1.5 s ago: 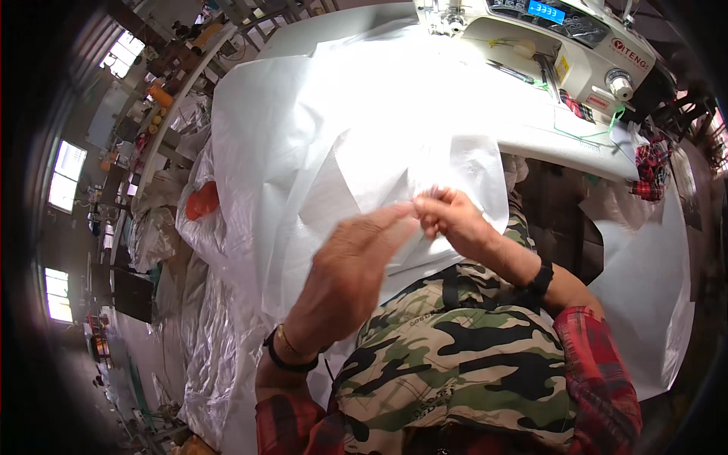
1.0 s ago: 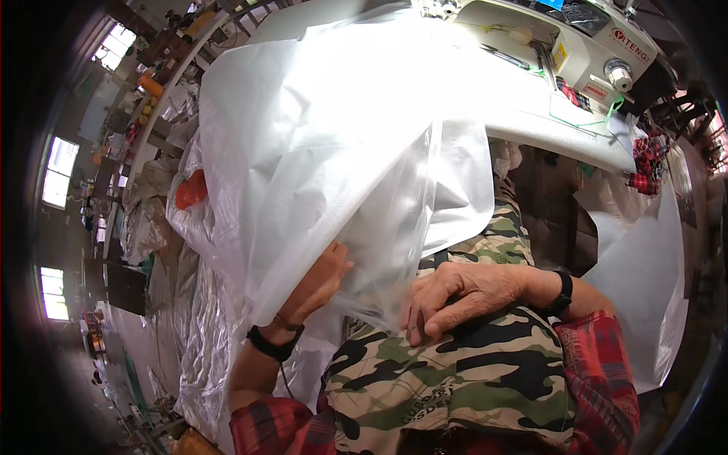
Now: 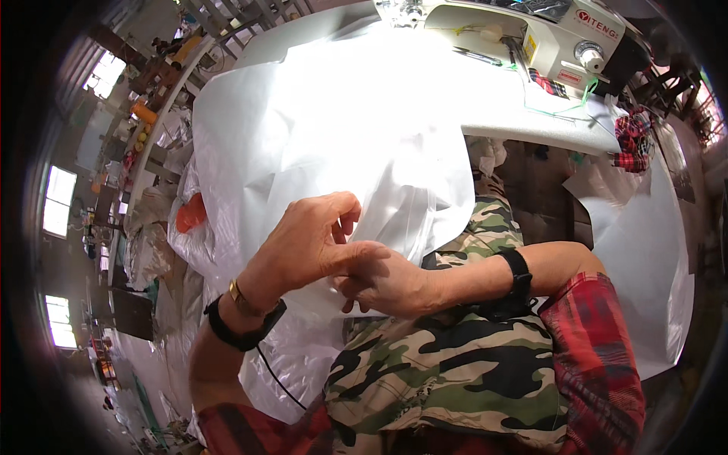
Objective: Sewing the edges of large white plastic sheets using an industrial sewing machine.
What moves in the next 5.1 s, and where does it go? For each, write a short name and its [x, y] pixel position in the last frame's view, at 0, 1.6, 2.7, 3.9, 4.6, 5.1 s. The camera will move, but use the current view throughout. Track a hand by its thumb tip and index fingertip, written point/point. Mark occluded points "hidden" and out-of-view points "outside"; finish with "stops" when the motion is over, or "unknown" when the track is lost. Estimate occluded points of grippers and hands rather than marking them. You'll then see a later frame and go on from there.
large white plastic sheet with clear liner: [330, 159] [319, 186] [311, 185] [305, 163] [303, 166] [303, 169]
left hand: [386, 245]/[348, 224] [384, 280]/[391, 274] [373, 244]/[372, 237] [376, 236]/[371, 238] [401, 257]/[399, 257] [414, 253]/[411, 252]
right hand: [336, 282]/[338, 291] [388, 329]/[404, 313] [437, 246]/[442, 248] [333, 202]/[326, 188] [414, 70]/[426, 77] [416, 54]/[429, 57]

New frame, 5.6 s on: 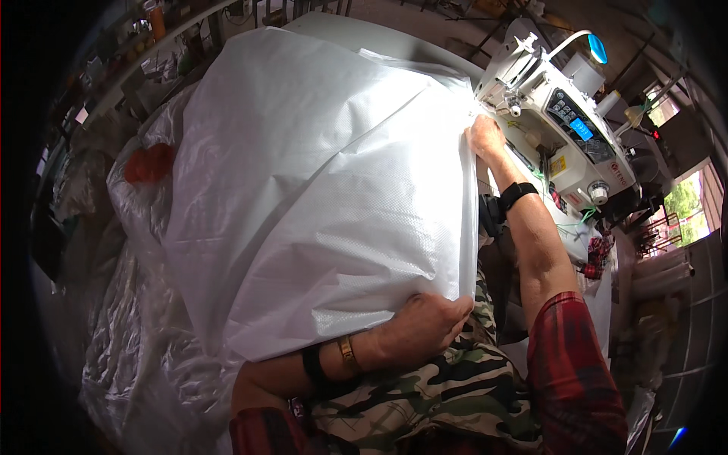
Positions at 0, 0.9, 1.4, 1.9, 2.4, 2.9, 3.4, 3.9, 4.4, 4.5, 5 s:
large white plastic sheet with clear liner: [324, 188] [320, 185] [320, 175] [324, 167] [327, 158] [325, 159] [324, 156] [326, 156] [323, 160] [332, 157] [346, 144]
left hand: [467, 319]/[459, 315] [464, 319]/[458, 312] [458, 318]/[455, 310] [453, 289]/[449, 287] [451, 263]/[446, 261] [454, 251]/[447, 249] [459, 227]/[453, 225] [463, 207]/[455, 205] [454, 229]/[446, 223] [446, 241]/[441, 228] [364, 175]/[369, 167]
right hand: [465, 130]/[476, 129] [470, 146]/[476, 148] [467, 160]/[468, 161] [471, 149]/[473, 150] [467, 145]/[468, 148] [467, 161]/[467, 158] [468, 147]/[470, 147] [469, 140]/[469, 143] [468, 190]/[477, 184] [462, 213]/[463, 207] [401, 237]/[393, 238]

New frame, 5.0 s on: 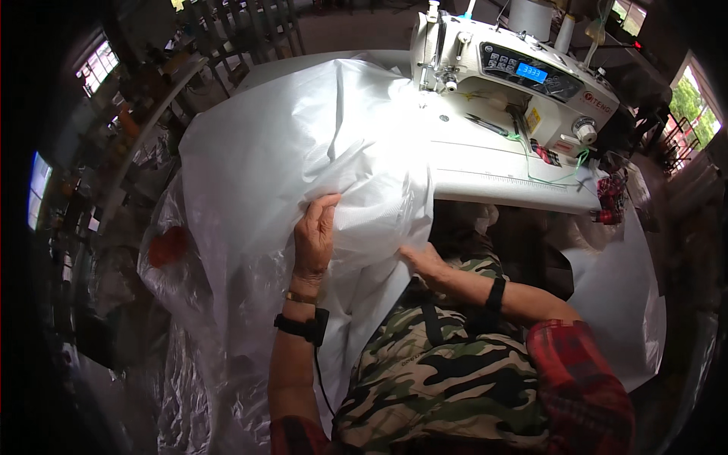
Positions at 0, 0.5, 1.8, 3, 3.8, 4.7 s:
large white plastic sheet with clear liner: [313, 182] [315, 192] [341, 199] [325, 206] [317, 185] [319, 193]
left hand: [331, 208]/[335, 197] [358, 240]/[338, 197] [407, 253]/[406, 255] [424, 263]/[421, 267] [422, 271]/[413, 273] [455, 259]/[454, 271]
right hand: [397, 246]/[393, 249] [457, 248]/[459, 245] [400, 322]/[408, 313] [420, 296]/[433, 292] [359, 276]/[352, 262] [424, 116]/[432, 114]

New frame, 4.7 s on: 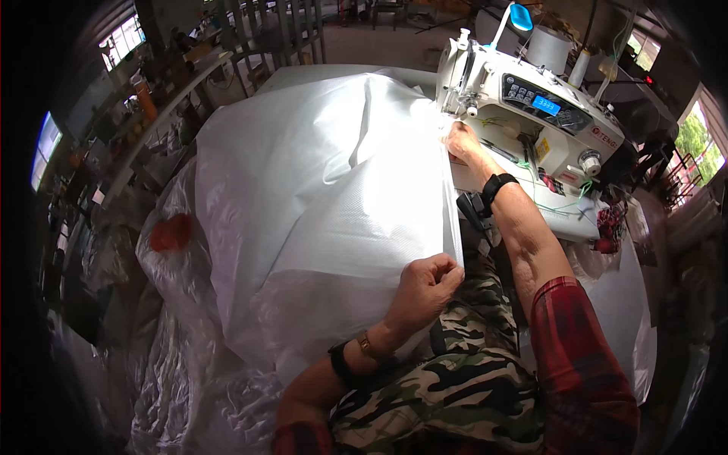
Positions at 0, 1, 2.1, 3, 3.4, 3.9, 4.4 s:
large white plastic sheet with clear liner: [324, 205] [316, 219] [310, 211] [310, 212] [314, 192] [310, 192] [308, 198]
left hand: [452, 273]/[451, 284] [448, 283]/[440, 294] [446, 285]/[437, 289] [450, 257]/[440, 263] [435, 247]/[425, 251] [446, 238]/[437, 243] [451, 300]/[445, 291]
right hand: [427, 140]/[435, 138] [432, 150]/[435, 146] [435, 174]/[436, 176] [441, 188]/[443, 185] [436, 186]/[434, 182] [438, 193]/[435, 183] [439, 195]/[439, 191]

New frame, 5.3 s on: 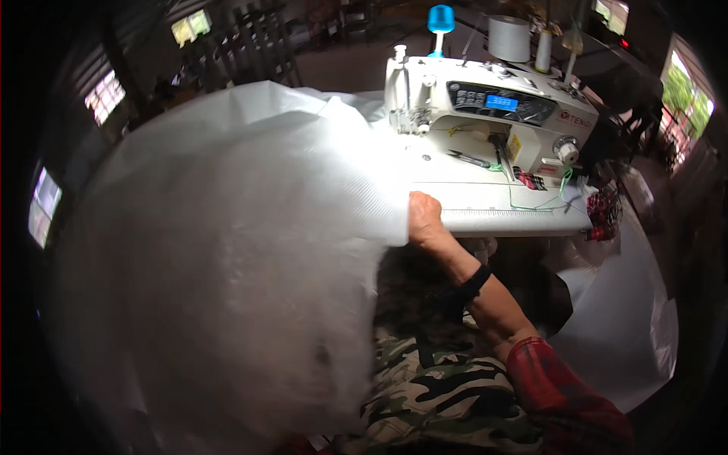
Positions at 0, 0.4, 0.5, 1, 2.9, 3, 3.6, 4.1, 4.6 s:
large white plastic sheet with clear liner: [250, 205] [270, 189] [267, 193] [274, 196] [275, 210] stops
left hand: [269, 298]/[267, 292] [400, 306]/[411, 291] [399, 260]/[410, 241] [381, 251]/[375, 250] [385, 202]/[379, 211] [388, 206]/[385, 212] [387, 209]/[385, 208] stops
right hand: [402, 212]/[404, 205] [406, 212]/[407, 211] [405, 212]/[408, 210] [415, 213]/[415, 208] [389, 267]/[390, 257] [401, 270]/[401, 258] [408, 230]/[405, 221] [402, 200]/[399, 195] [399, 200]/[396, 194]

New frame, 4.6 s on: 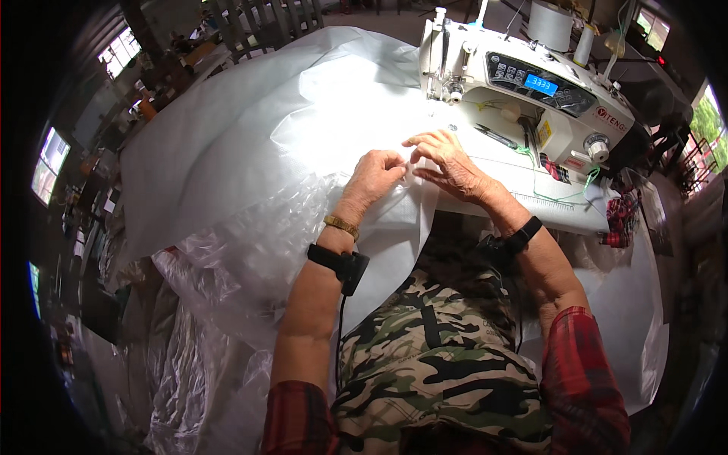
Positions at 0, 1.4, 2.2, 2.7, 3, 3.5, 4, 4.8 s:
large white plastic sheet with clear liner: [290, 165] [292, 165] [290, 165] [294, 156] [289, 150] [284, 143] [287, 156] [295, 160]
left hand: [404, 172]/[402, 172] [399, 175]/[393, 171] [414, 181]/[411, 186] [420, 179]/[424, 187] [416, 185]/[415, 196] [409, 170]/[406, 169] [413, 188]/[409, 191] [430, 205]/[418, 176]
right hand: [420, 168]/[418, 161] [417, 168]/[413, 163] [417, 250]/[428, 243] [405, 230]/[421, 236] [396, 239]/[412, 241] [333, 219]/[328, 210] [429, 176]/[426, 169] [427, 187]/[423, 182]

